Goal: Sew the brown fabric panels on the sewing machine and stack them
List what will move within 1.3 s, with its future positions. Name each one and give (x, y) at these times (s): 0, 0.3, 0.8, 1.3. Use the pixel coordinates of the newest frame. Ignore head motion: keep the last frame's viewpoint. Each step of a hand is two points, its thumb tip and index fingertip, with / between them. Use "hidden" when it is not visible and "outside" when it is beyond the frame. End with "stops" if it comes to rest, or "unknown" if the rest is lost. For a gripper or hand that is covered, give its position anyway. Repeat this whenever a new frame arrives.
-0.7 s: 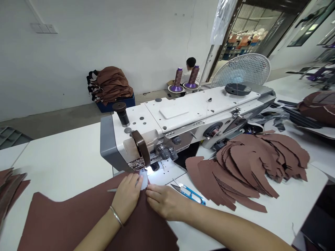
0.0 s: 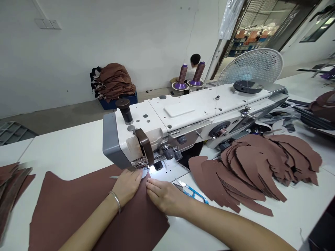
large brown fabric panel: (97, 211) (94, 210) (91, 202) (89, 191)
left hand: (138, 176)/(143, 174) (140, 178)/(144, 177) (144, 177)/(146, 180) (142, 177)/(147, 173)
right hand: (151, 196)/(147, 191) (151, 194)/(147, 190) (150, 194)/(145, 188) (147, 194)/(142, 184)

